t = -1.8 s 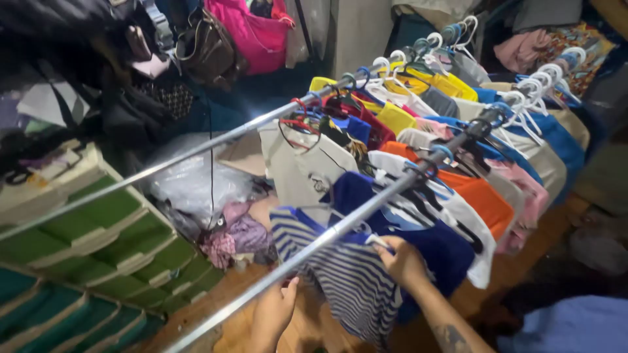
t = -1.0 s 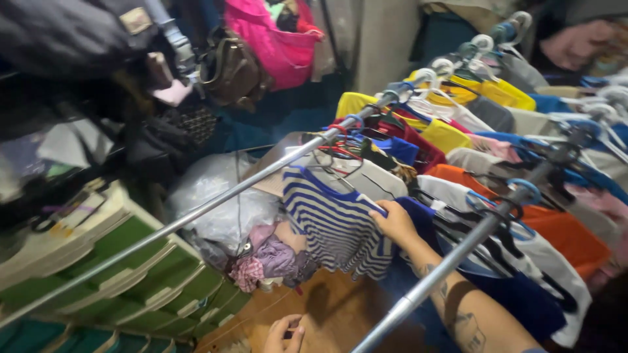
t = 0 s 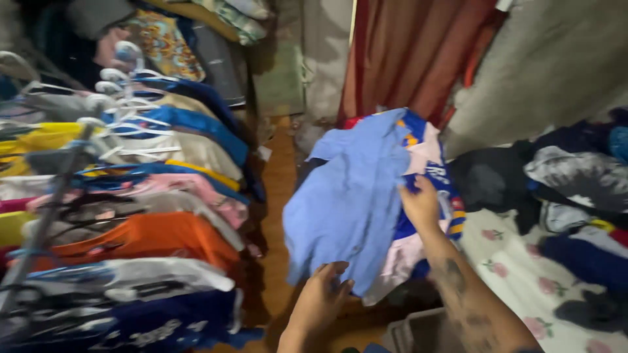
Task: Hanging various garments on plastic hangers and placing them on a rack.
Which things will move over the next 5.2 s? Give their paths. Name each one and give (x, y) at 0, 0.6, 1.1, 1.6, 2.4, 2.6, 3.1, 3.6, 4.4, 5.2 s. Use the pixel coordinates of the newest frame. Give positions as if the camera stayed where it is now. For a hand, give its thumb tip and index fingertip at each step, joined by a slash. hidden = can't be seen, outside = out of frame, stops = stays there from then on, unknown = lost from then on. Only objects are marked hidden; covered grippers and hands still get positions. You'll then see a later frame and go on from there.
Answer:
light blue button-up shirt: (348, 201) (346, 198) (329, 246) outside outside outside outside outside outside outside
left hand: (350, 284)/(345, 265) (334, 244)/(326, 235) (310, 251)/(294, 249) (237, 352)/(254, 340) outside outside outside outside outside outside
right hand: (401, 185)/(417, 177) (358, 189)/(350, 188) (339, 219)/(343, 215) (288, 306)/(304, 294) outside outside outside unknown

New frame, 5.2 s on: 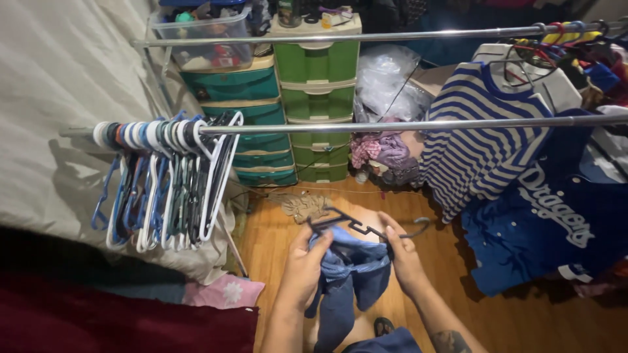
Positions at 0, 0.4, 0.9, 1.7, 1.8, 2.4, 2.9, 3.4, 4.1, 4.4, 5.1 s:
light blue button-up shirt: (348, 279) (339, 270) (352, 257) (373, 265) (383, 263) (489, 255) (604, 261) (588, 256) (610, 180) (571, 179) (583, 176)
black plastic hanger: (355, 227) (329, 217) (338, 222) (376, 241) (382, 238) (449, 235) (537, 239) (513, 221) (597, 183) (587, 170) hidden
left hand: (328, 232)/(333, 218) (282, 225)/(292, 225) (304, 228)/(314, 230) (324, 235)/(313, 217) (331, 228)/(318, 211) (422, 235)/(413, 210) (545, 235)/(551, 223) (533, 210)/(556, 200) (602, 195)/outside (583, 205)/(596, 206) outside
right hand: (391, 229)/(383, 214) (386, 246)/(381, 237) (403, 220)/(397, 214) (433, 237)/(432, 232) (438, 237)/(439, 231) (499, 232)/(499, 231) (562, 238)/(566, 234) outside (626, 253)/outside (606, 220)/(614, 218) outside

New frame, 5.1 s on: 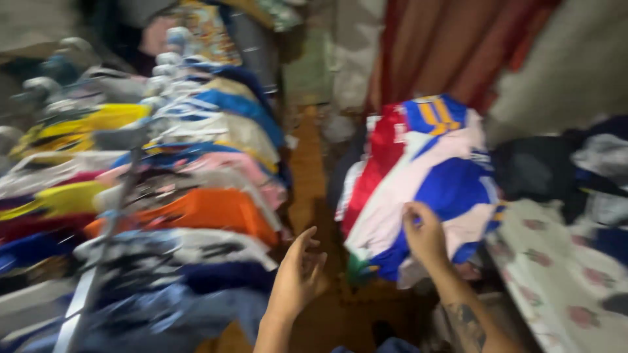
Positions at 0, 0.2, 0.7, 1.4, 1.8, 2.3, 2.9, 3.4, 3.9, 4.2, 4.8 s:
blue LA tank jersey: (451, 196) (451, 196) (461, 193) (456, 192) (532, 162) (412, 194) (324, 321) outside hidden hidden hidden
left hand: (324, 260)/(313, 230) (384, 256)/(374, 219) (443, 239)/(429, 214) (441, 236)/(426, 213) (457, 208)/(447, 195) (322, 213)/(316, 198) outside outside unknown
right hand: (404, 210)/(407, 207) (468, 200)/(472, 197) (458, 180)/(460, 184) (485, 183)/(490, 187) (447, 223)/(444, 209) (418, 181)/(421, 167) (316, 296)/(308, 271) outside outside unknown

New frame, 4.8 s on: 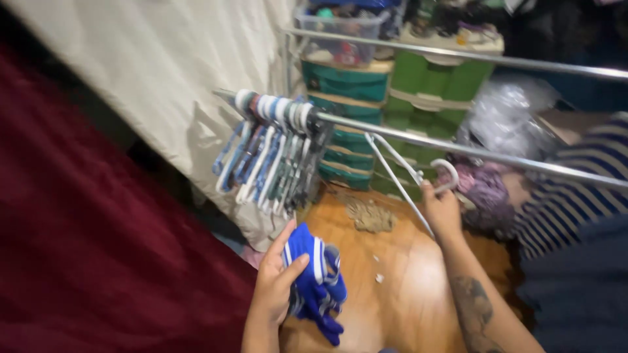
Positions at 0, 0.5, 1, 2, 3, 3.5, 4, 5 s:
blue LA tank jersey: (316, 279) (381, 286) (420, 330) outside outside (556, 283) (612, 194) (588, 189)
white plastic hanger: (407, 181) (475, 255) (488, 329) outside outside outside outside hidden
left hand: (307, 258)/(295, 224) (387, 271)/(385, 224) (429, 299)/(420, 262) (607, 339)/(604, 330) (617, 309)/(615, 305) (592, 220)/(605, 190) (523, 231)/(530, 201) outside
right hand: (423, 190)/(426, 194) (477, 254)/(470, 279) (511, 318)/(504, 322) outside outside outside outside outside

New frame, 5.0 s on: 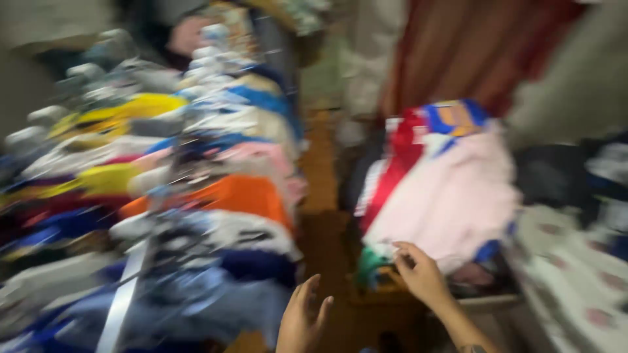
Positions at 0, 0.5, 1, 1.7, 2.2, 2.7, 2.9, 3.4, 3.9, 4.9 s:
pale pink shirt: (451, 201) (428, 207) (477, 200) (453, 249) outside outside outside outside outside outside
left hand: (329, 299)/(317, 273) (471, 270)/(463, 244) (463, 245)/(449, 222) (387, 250)/(403, 232) outside outside outside outside outside outside
right hand: (394, 260)/(392, 249) (481, 193)/(506, 194) (509, 193)/(485, 187) (426, 250)/(409, 224) (350, 346)/(349, 345) outside outside outside unknown

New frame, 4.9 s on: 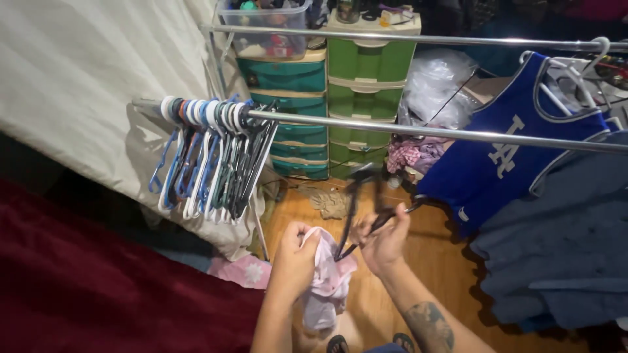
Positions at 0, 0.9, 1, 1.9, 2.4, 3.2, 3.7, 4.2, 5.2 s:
pale pink shirt: (326, 279) (427, 271) (444, 273) (607, 317) (618, 305) (598, 252) (592, 235) (592, 235) hidden
black plastic hanger: (368, 211) (430, 239) (454, 240) (592, 249) outside outside outside hidden hidden
left hand: (316, 233)/(313, 236) (413, 239)/(408, 233) (426, 227)/(413, 219) (552, 247)/(546, 237) (590, 231)/(593, 225) (561, 236)/(558, 212) (588, 287)/(594, 273) outside outside
right hand: (406, 205)/(373, 233) (445, 230)/(461, 247) (473, 229)/(488, 255) outside outside outside outside outside outside

